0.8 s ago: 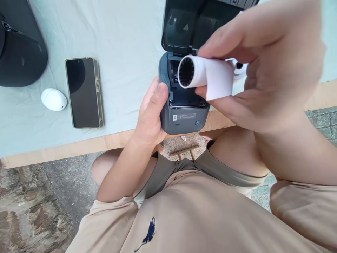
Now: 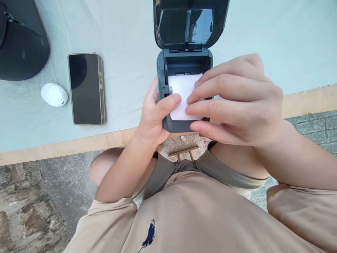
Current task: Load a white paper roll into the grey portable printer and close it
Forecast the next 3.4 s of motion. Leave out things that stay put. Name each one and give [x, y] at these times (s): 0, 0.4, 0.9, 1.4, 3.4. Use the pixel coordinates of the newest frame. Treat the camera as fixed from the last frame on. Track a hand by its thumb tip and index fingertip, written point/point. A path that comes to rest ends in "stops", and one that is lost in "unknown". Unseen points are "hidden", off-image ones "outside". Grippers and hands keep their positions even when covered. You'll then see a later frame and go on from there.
grey portable printer: [185, 90] [193, 93] [192, 91] [194, 93] [192, 99]
thin white paper roll with wide black core: [186, 91] [194, 98] [194, 114] [193, 124] [201, 92]
left hand: [178, 89]/[178, 76] [191, 104]/[178, 69] [187, 102]/[174, 67] [183, 91]/[187, 76] [172, 83]/[189, 78]
right hand: [193, 123]/[195, 112] [252, 46]/outside [216, 100]/[207, 89] [211, 106]/[204, 75] [204, 101]/[197, 81]

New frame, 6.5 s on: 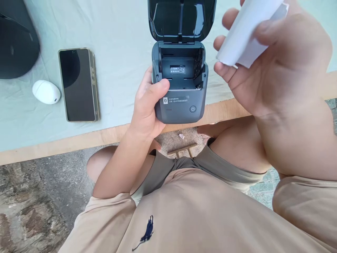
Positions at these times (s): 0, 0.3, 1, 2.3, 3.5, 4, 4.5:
grey portable printer: [180, 82] [181, 82] [177, 84] [187, 79] [182, 83] [188, 80] [187, 85]
thick white paper roll with narrow core: [247, 30] [195, 62] [176, 83] [186, 98] [184, 112] [186, 97] [188, 84]
left hand: [168, 75]/[169, 63] [173, 80]/[169, 63] [163, 76]/[165, 65] [185, 99]/[167, 56] [145, 65]/[175, 68] [151, 65]/[182, 61] [163, 71]/[177, 68]
right hand: [246, 39]/outside [195, 65]/[194, 59] [184, 104]/[184, 96] [202, 85]/[203, 66] [195, 91]/[187, 39] [206, 84]/[218, 29] [200, 85]/[195, 70]

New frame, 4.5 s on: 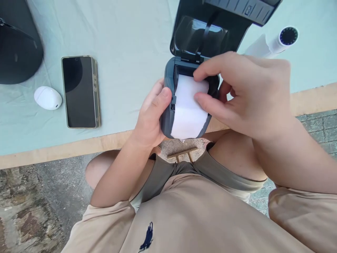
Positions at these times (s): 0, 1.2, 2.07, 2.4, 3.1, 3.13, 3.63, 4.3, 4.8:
grey portable printer: [190, 96] [184, 94] [177, 89] [177, 91] [179, 91] stops
thin white paper roll with wide black core: [279, 42] [279, 42] [279, 42] [279, 42] [279, 42] [279, 42] [279, 42] [279, 42] [291, 30]
thick white paper roll with narrow core: [191, 95] hidden [226, 77] [227, 76] [233, 79] [234, 78] [222, 86] [226, 80] [226, 80]
left hand: [166, 84]/[180, 79] [156, 77]/[179, 79] [146, 73]/[178, 76] [145, 73]/[177, 78] [152, 72]/[181, 83] [151, 72]/[181, 82] [147, 73]/[181, 78] [142, 72]/[179, 74] [146, 72]/[181, 76]

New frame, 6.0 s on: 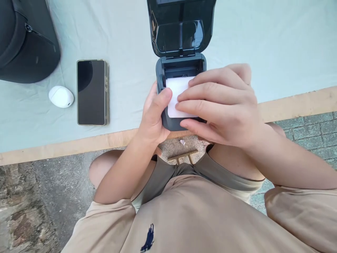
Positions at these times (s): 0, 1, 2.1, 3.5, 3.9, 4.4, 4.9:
grey portable printer: [181, 91] [189, 94] [192, 97] [194, 98] [193, 98] [192, 96] [192, 95]
thin white paper roll with wide black core: [182, 93] [194, 116] [195, 124] [198, 98] [195, 98] [237, 79] [290, 54]
left hand: [171, 87]/[174, 79] [182, 103]/[176, 76] [161, 81]/[187, 82] [177, 86]/[191, 77] [178, 88]/[190, 79] [170, 81]/[191, 80] [167, 78]/[194, 81]
right hand: [184, 120]/[185, 112] [211, 102]/[207, 89] [214, 97]/[201, 78] [220, 84]/[213, 78] [201, 96]/[201, 82] unknown

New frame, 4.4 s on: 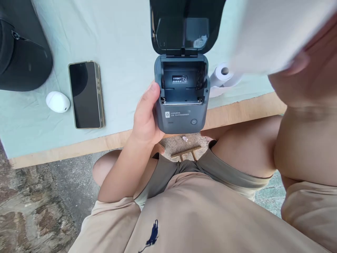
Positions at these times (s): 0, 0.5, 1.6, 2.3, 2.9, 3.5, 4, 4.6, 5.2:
grey portable printer: [182, 93] [182, 92] [182, 92] [181, 92] [180, 91] [182, 94] [180, 96] [183, 95] [190, 95]
thin white paper roll with wide black core: [231, 70] [296, 34] [249, 55] [249, 55] [249, 55] [249, 55] [249, 55] [249, 55] hidden
thick white paper roll with narrow core: [222, 76] [222, 76] [222, 76] [228, 71] [241, 72] [199, 77] [185, 97] [190, 99] [195, 103]
left hand: [155, 78]/[179, 75] [153, 75]/[181, 77] [153, 74]/[184, 73] [154, 73]/[184, 72] [155, 73]/[186, 69] [175, 92]/[175, 78] [174, 95]/[174, 78] [187, 105]/[165, 63] [184, 130]/[162, 63]

